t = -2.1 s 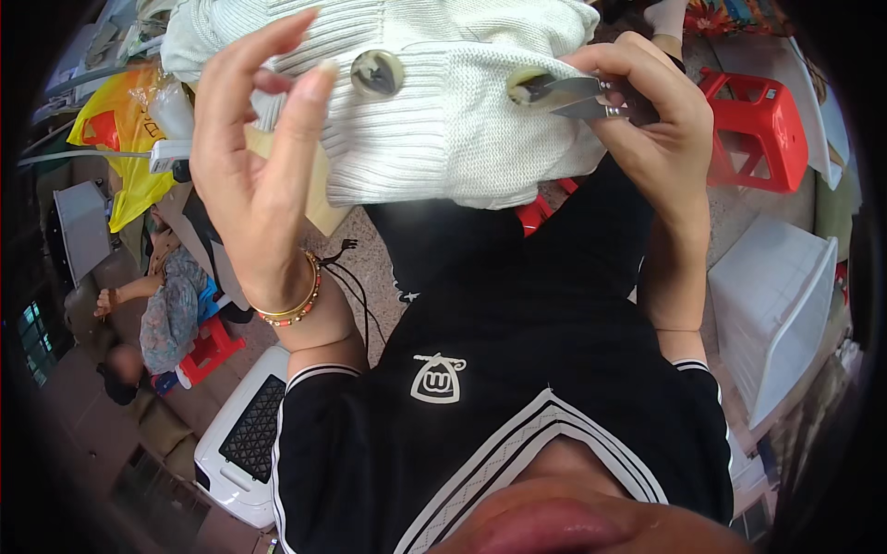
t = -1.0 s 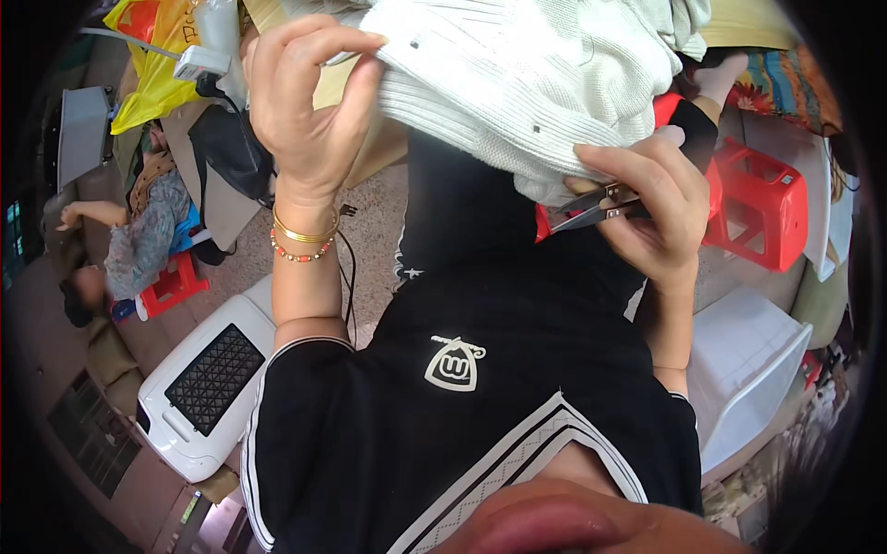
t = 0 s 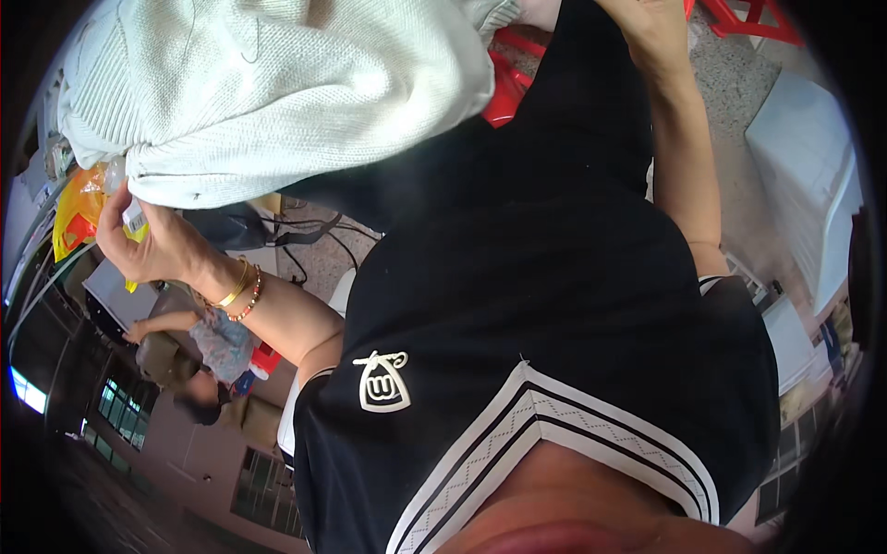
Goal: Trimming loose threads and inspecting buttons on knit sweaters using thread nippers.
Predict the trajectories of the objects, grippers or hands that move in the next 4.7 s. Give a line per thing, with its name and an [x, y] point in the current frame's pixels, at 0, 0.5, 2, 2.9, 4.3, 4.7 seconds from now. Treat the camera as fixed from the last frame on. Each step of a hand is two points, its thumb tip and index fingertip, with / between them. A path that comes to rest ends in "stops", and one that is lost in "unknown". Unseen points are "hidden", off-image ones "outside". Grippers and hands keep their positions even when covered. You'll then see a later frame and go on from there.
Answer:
black thread nippers: hidden hidden [213, 57] [209, 61] [111, 52] outside
white knit cardigan: [284, 90] [261, 83] [259, 72] [254, 83] hidden [254, 64]
right hand: outside [567, 9]/[565, 15] [259, 56]/[178, 54] [257, 38]/[180, 59] [125, 46]/[94, 49] unknown

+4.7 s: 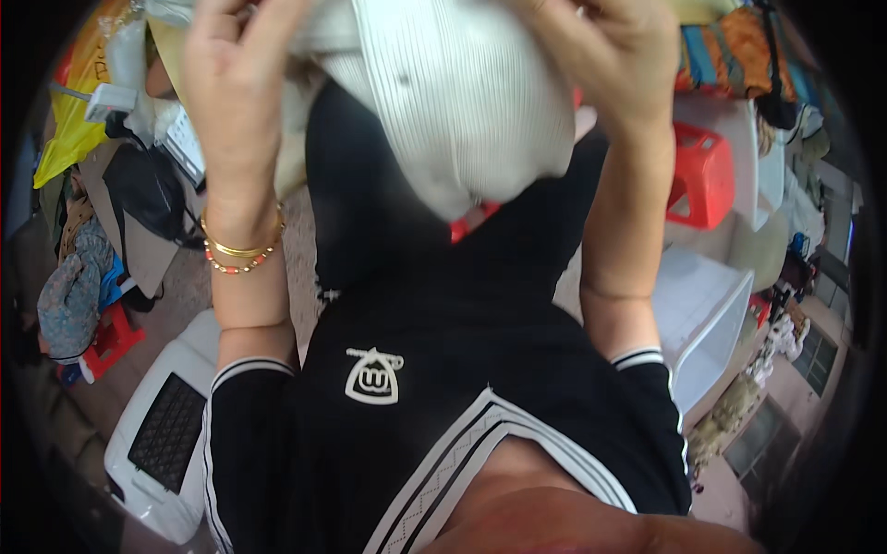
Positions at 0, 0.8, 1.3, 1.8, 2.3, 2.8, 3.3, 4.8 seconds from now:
black thread nippers: [518, 47] [602, 212] hidden hidden hidden [605, 229] [602, 237] [541, 129]
white knit cardigan: [464, 104] [465, 181] [436, 63] [706, 214] [679, 290] [668, 159] hidden hidden
white knit cardigan: hidden hidden hidden hidden hidden [569, 5] [569, 5] outside
left hand: outside [409, 212]/[401, 203] [414, 213]/[507, 176] [524, 132]/[725, 28] [627, 338]/[664, 280] [771, 169]/[732, 134] unknown
right hand: outside [554, 197]/[567, 153] [537, 134]/[528, 132] [768, 321]/[781, 215] [673, 292]/[676, 231] [610, 226]/[604, 215] [603, 228]/[595, 217] [515, 129]/[515, 105]

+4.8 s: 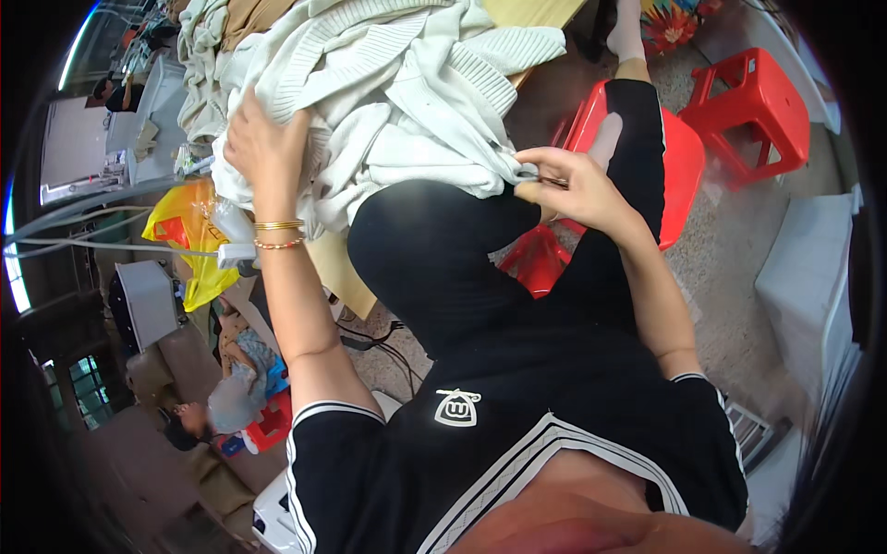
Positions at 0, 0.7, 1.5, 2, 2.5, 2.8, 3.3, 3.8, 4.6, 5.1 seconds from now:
black thread nippers: [547, 177] [593, 136] [611, 173] [589, 159] [533, 213] [607, 157] [484, 126] [348, 201] [340, 202] [335, 204]
white knit cardigan: [402, 118] [354, 157] [486, 117] [481, 219] [414, 217] [353, 275] [294, 287] [279, 286] [270, 286] [255, 301]
left hand: [298, 105]/[259, 90] [174, 426]/[194, 413] [437, 65]/[445, 44] [245, 376]/[251, 341] [289, 217]/[273, 190] [296, 256]/[289, 209] [334, 242]/[326, 221] [334, 237]/[325, 223] [325, 238]/[325, 218] [324, 234]/[323, 214]
right hand: [522, 191]/[518, 168] [552, 137]/[553, 87] [579, 169]/[582, 132] [544, 176]/[535, 122] [499, 231]/[485, 188] [550, 179]/[548, 171] [489, 148]/[464, 113] [369, 216]/[331, 184] [360, 212]/[326, 182] [355, 212]/[318, 184]

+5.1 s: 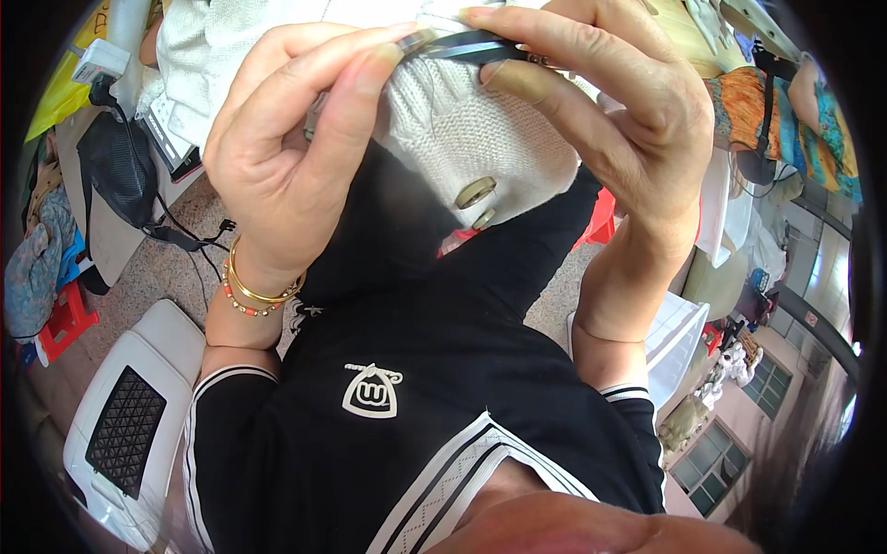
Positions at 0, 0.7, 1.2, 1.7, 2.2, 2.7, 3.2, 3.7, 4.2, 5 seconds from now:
black thread nippers: [482, 47] [476, 52] [448, 55] [527, 99] [500, 108] [452, 96] [435, 97] [489, 116] [530, 133] [480, 135]
white knit cardigan: [464, 125] [469, 131] [459, 133] [425, 127] [432, 149] [420, 147] [423, 154] [422, 139] [417, 120] [448, 165]
left hand: [363, 65]/[384, 35] [367, 63]/[389, 34] [342, 57]/[363, 30] [282, 0]/outside [364, 124]/[373, 80] [325, 88]/[345, 60] [338, 85]/[356, 62] [285, 19]/outside outside [397, 144]/[420, 92]
right hand: [505, 88]/[493, 2] [496, 87]/[479, 7] [481, 75]/[467, 12] [512, 138]/[527, 55] [499, 149]/[511, 67] [465, 133]/[469, 62] [457, 131]/[457, 63] [509, 128]/[530, 62] [511, 160]/[533, 93] [486, 169]/[494, 93]

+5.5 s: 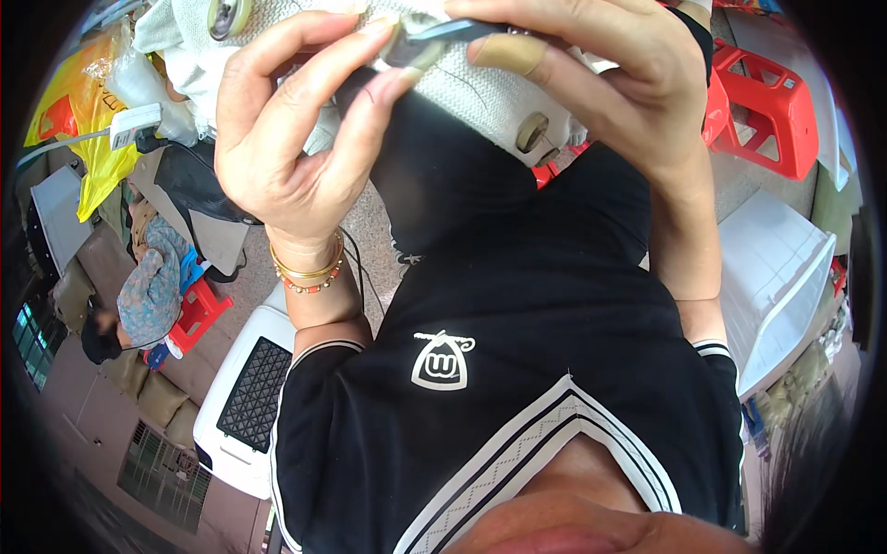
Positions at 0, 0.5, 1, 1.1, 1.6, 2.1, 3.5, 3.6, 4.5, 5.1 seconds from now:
black thread nippers: [471, 30] [503, 7] [481, 10] [481, 9] [477, 12] [474, 28] [491, 48] [486, 43] outside outside
white knit cardigan: [471, 90] [460, 65] [455, 65] [455, 64] [453, 68] [452, 77] [427, 39] [425, 40] [457, 58] [461, 63]
left hand: [383, 69]/[370, 28] [371, 35]/[363, 13] [354, 36]/[352, 19] [353, 36]/[351, 18] [367, 34]/[354, 16] [369, 39]/[355, 20] outside outside [379, 39]/[363, 18] [383, 44]/[368, 23]
right hand: [502, 69]/outside [522, 44]/outside [506, 43]/outside [503, 45]/outside [499, 46]/outside [504, 64]/outside [511, 77]/[484, 13] [502, 74]/[476, 12] [485, 19]/outside [464, 6]/outside

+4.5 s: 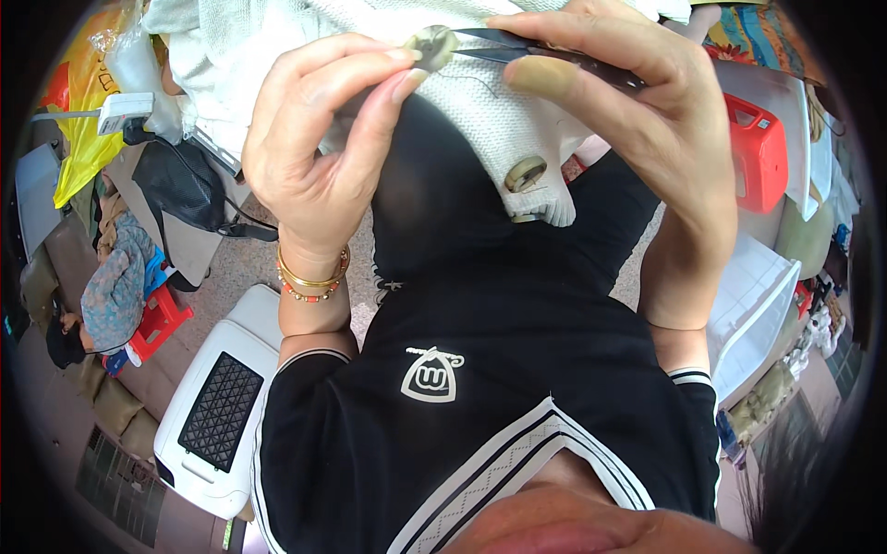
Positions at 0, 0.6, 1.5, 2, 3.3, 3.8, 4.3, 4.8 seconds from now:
black thread nippers: [520, 47] [495, 48] [525, 34] [512, 35] [486, 38] [593, 57] [569, 106] [546, 126]
white knit cardigan: [478, 104] [482, 110] [480, 97] [477, 95] [479, 102] [490, 107] [527, 160] [514, 168]
left hand: [405, 72]/[399, 50] [408, 78]/[404, 57] [389, 44]/[382, 24] [391, 46]/[381, 23] [393, 49]/[384, 28] outside [447, 127]/[465, 95] [442, 135]/[456, 95]
right hand: [520, 77]/[510, 17] [504, 60]/[494, 24] [529, 58]/[521, 14] [521, 59]/[512, 15] [513, 66]/[496, 6] [574, 91]/[581, 29] [556, 149]/[561, 60] [551, 159]/[548, 80]

